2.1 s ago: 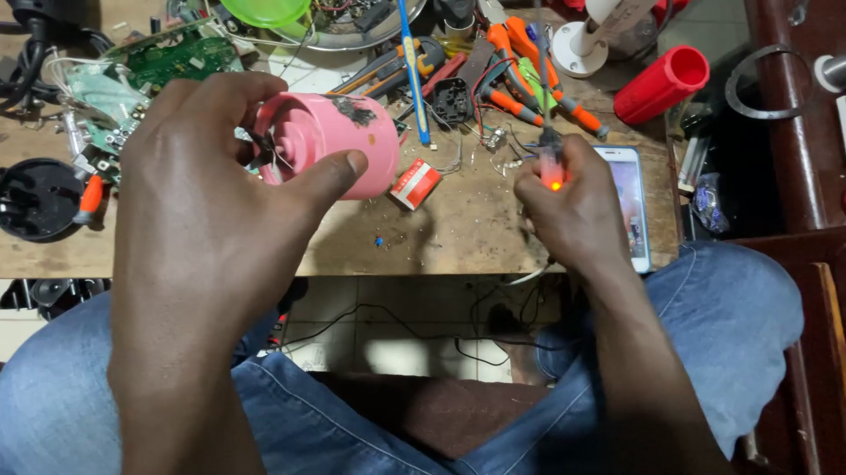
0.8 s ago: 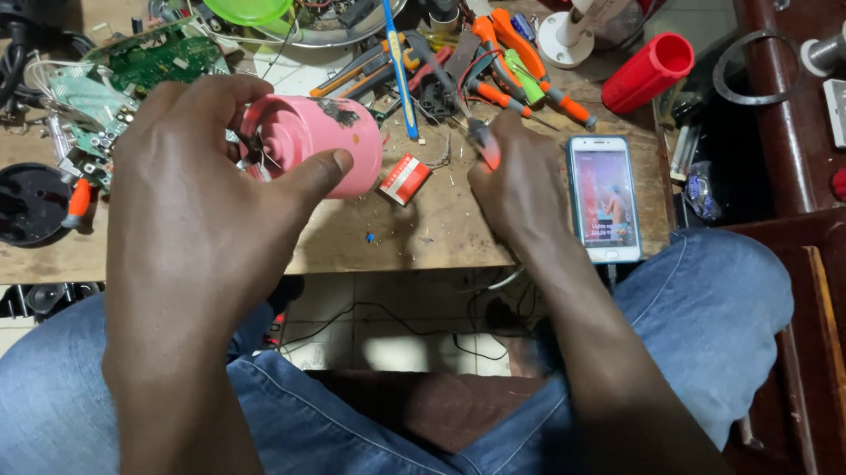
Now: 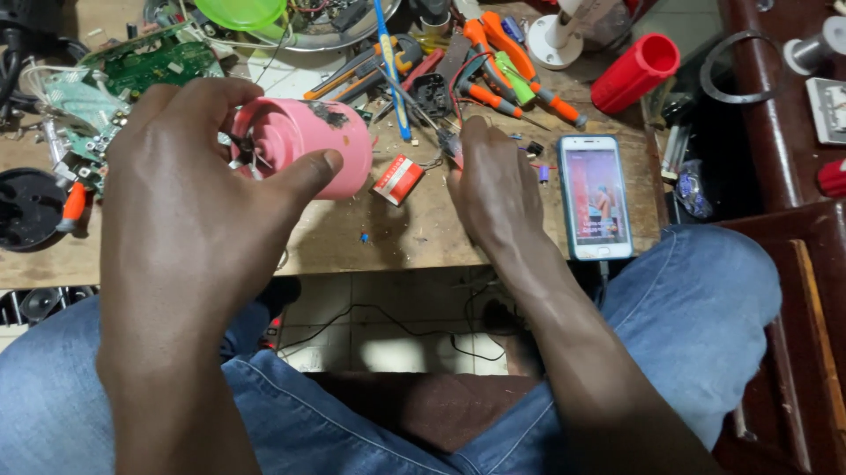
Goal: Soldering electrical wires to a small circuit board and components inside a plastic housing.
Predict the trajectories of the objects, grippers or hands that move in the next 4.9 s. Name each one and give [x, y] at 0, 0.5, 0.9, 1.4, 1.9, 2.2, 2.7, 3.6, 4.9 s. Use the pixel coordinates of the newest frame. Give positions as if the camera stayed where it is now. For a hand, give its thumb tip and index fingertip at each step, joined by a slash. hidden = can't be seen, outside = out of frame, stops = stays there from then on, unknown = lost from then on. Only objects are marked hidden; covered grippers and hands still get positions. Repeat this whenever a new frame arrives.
pink plastic blender housing: [304, 144] [312, 148] [312, 151] [372, 157] [442, 189] [425, 193] [452, 188] [472, 205] [480, 207]
soldering iron with orange handle: [447, 140] [658, 184] [619, 164] [697, 178] [658, 226] [578, 237] [562, 229] [599, 219] [575, 219]
small green circuit board: hidden hidden hidden hidden [521, 189] [509, 189] [523, 190] [526, 210] [524, 205]
left hand: [306, 168]/[258, 104] [318, 172]/[267, 109] [319, 174]/[267, 108] [377, 179]/[332, 114] [443, 207]/[415, 142] [429, 207]/[386, 149] [462, 200]/[419, 149] [473, 238]/[476, 161] [476, 234]/[489, 159]
right hand: [477, 171]/[474, 163] [621, 204]/[629, 206] [607, 191]/[623, 193] [642, 185]/[659, 189] [607, 234]/[618, 233] [530, 253]/[542, 257] [513, 241]/[526, 241] [551, 224]/[562, 232] [539, 227]/[544, 230]

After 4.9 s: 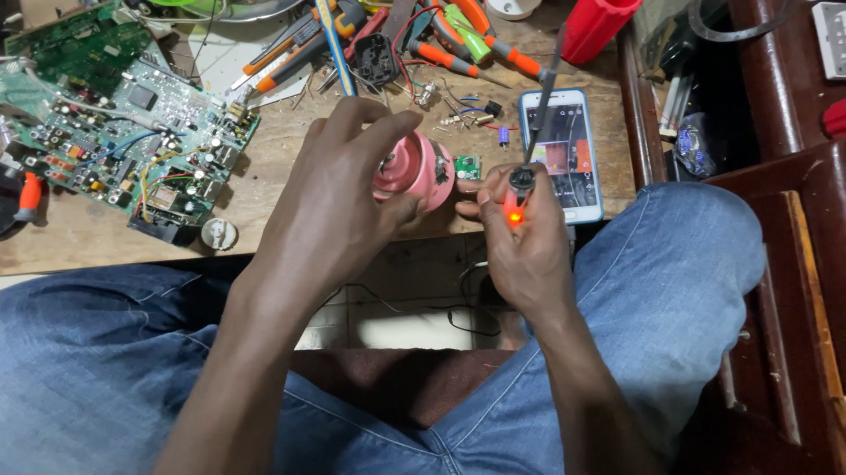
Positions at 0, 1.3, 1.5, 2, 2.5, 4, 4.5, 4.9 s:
pink plastic blender housing: [414, 172] [400, 166] [398, 166] [398, 153] stops
soldering iron with orange handle: [522, 179] [511, 185] [517, 178] [517, 171] [528, 168] [527, 132] [551, 223] [535, 281]
left hand: [413, 201]/[418, 118] [447, 206]/[441, 197] [445, 199]/[440, 183] [438, 189]/[436, 180] [436, 192]/[433, 191] [434, 187]/[431, 194] [422, 182]/[421, 172] [422, 186]/[417, 147]
right hand: [484, 190]/[490, 193] [485, 199]/[485, 192] [484, 192]/[491, 181] [483, 190]/[490, 184] [485, 185]/[495, 183] [518, 158]/[523, 163] [533, 235]/[533, 277] [526, 306]/[548, 342]

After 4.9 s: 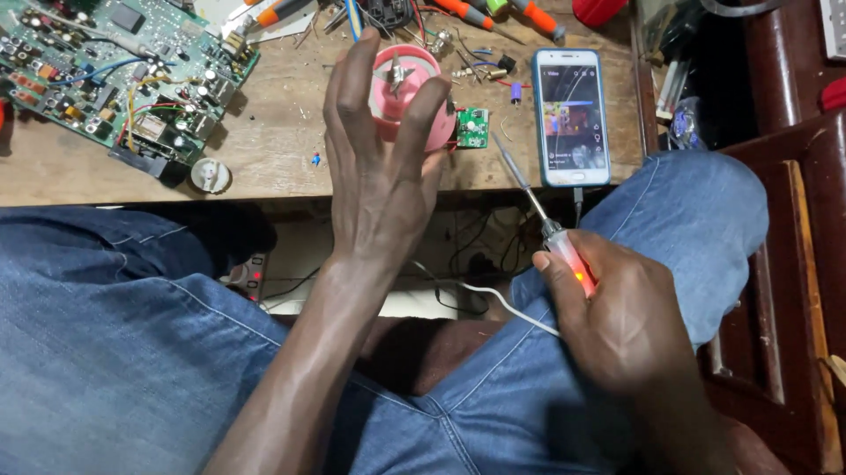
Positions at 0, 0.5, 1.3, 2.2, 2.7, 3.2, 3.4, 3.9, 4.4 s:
soldering iron with orange handle: [553, 232] [553, 223] [560, 216] [558, 212] [553, 211] [555, 209] [553, 210] [556, 192] [556, 193]
left hand: [435, 136]/[442, 80] [446, 128]/[450, 77] [452, 130]/[477, 54] [458, 115]/[452, 133] [444, 122]/[442, 139] [445, 124]/[443, 142] [443, 130]/[440, 153] [455, 136]/[450, 143] [460, 131]/[453, 140]
right hand: [543, 257]/[563, 295] [552, 245]/[575, 280] [561, 231]/[583, 270] [568, 220]/[570, 246] [564, 221]/[564, 238] [558, 223]/[593, 262] [553, 225]/[583, 259] [557, 204]/[596, 242] [556, 210]/[591, 246]

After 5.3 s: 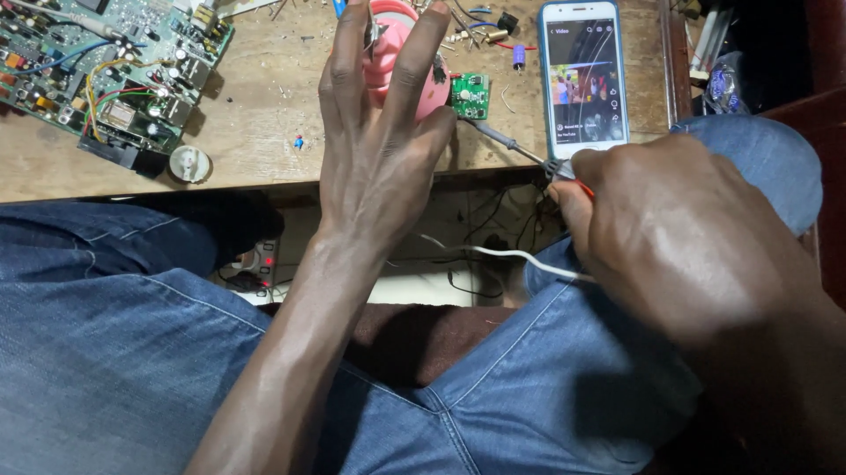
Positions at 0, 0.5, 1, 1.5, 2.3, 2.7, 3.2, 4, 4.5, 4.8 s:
soldering iron with orange handle: [556, 169] [560, 167] [553, 172] [556, 173] [559, 167] [559, 167] [558, 166] [569, 183] stops
left hand: [434, 105]/[440, 88] [437, 99]/[435, 114] [447, 102]/[437, 112] [452, 98]/[441, 112] [450, 99]/[430, 115] [447, 98]/[430, 122] [449, 98]/[430, 119] [446, 117]/[512, 46] [454, 103]/[458, 79] [448, 100]/[443, 109]
right hand: [557, 185]/[604, 229] [559, 185]/[604, 227] [554, 185]/[628, 245] [560, 182]/[623, 243] [561, 183]/[606, 228] [561, 180]/[609, 230] [560, 185]/[604, 227] [599, 213]/[607, 220] [563, 201]/[608, 255] [567, 201]/[613, 245]

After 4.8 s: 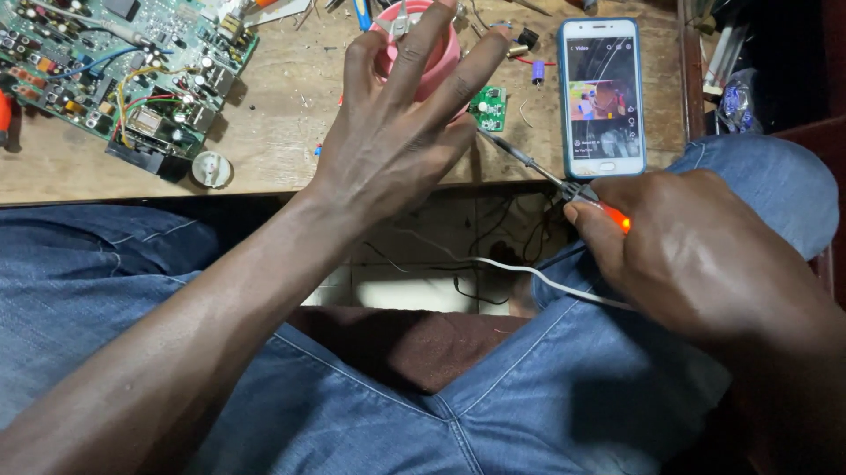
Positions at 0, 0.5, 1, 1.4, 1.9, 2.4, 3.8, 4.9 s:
left hand: [457, 105]/[452, 114] [468, 114]/[465, 101] [467, 114]/[466, 101] [467, 114]/[455, 113] [470, 106]/[455, 108] [472, 107]/[456, 109] [462, 116]/[456, 107] [469, 97]/[458, 90]
right hand: [573, 208]/[618, 253] [581, 211]/[622, 237] [573, 201]/[624, 260] [579, 198]/[630, 252] [571, 195]/[624, 255] [573, 190]/[637, 253] [572, 193]/[637, 247] [577, 183]/[578, 243]

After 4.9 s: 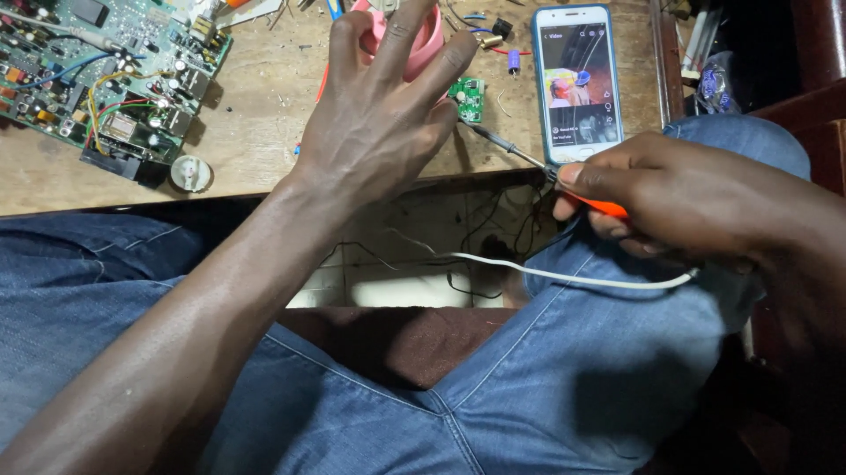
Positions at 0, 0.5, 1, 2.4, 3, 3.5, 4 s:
left hand: [446, 91]/[435, 85] [442, 88]/[457, 61] [450, 93]/[453, 72] [444, 97]/[440, 96] [445, 92]/[451, 77] [447, 94]/[440, 95] [447, 91]/[444, 84]
right hand: [557, 172]/[562, 232] [556, 172]/[562, 234] [555, 185]/[610, 229] [555, 184]/[621, 233] [559, 183]/[616, 222] stops

